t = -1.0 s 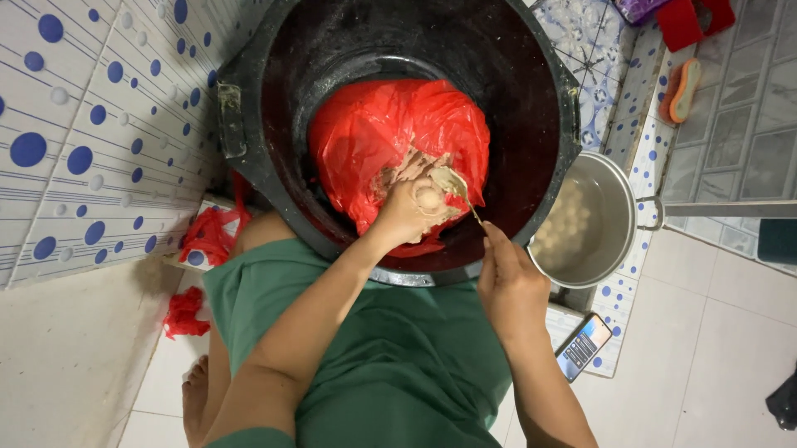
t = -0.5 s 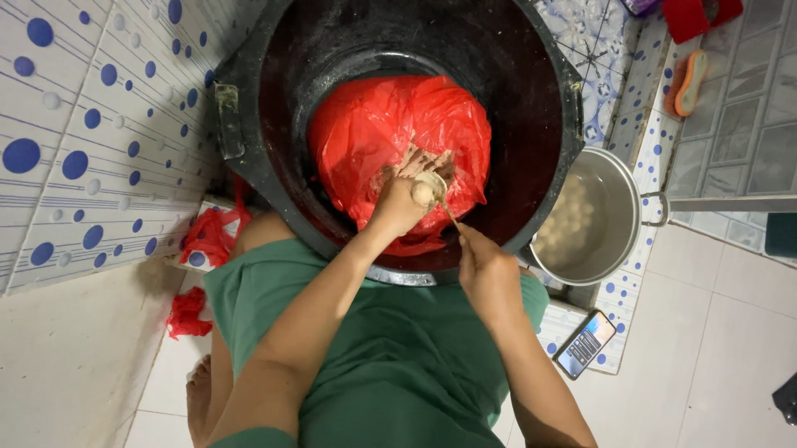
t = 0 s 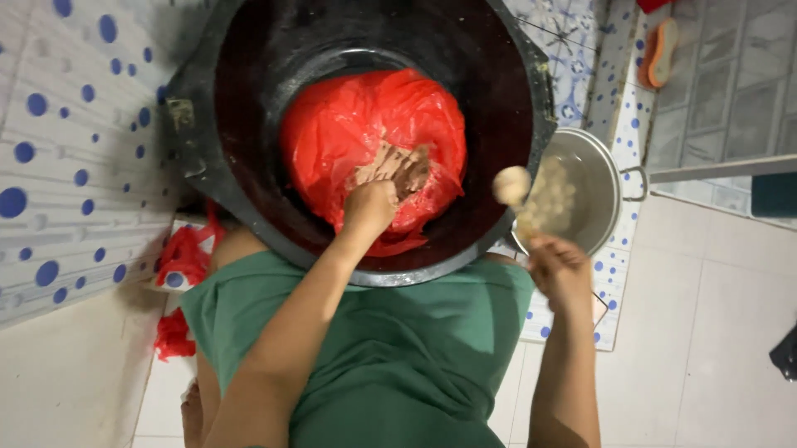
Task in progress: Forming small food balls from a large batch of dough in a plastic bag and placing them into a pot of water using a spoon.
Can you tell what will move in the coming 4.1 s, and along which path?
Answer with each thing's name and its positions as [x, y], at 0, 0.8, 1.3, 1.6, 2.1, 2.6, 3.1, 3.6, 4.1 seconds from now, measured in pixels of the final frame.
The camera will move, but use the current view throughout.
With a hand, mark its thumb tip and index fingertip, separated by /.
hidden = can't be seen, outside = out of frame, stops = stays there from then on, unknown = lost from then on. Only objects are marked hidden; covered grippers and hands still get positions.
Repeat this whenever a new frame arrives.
gold metal spoon: [521, 210] [560, 206] [404, 238] [427, 228] [459, 172] [468, 159] stops
handful of beige dough: [380, 193] [388, 196] [386, 196] [394, 190] [373, 183] [410, 189] [415, 203] stops
left hand: [391, 202]/[392, 197] [404, 195]/[390, 195] [414, 199]/[401, 177] [427, 208]/[421, 200] [390, 171]/[378, 167] [413, 193]/[412, 197] [439, 212]/[426, 200] [426, 200]/[419, 205] [429, 203]/[419, 210]
right hand: [536, 243]/[533, 241] [565, 228]/[565, 217] [432, 258]/[425, 252] [447, 243]/[438, 238] [476, 205]/[471, 196] [479, 191]/[475, 181] stops

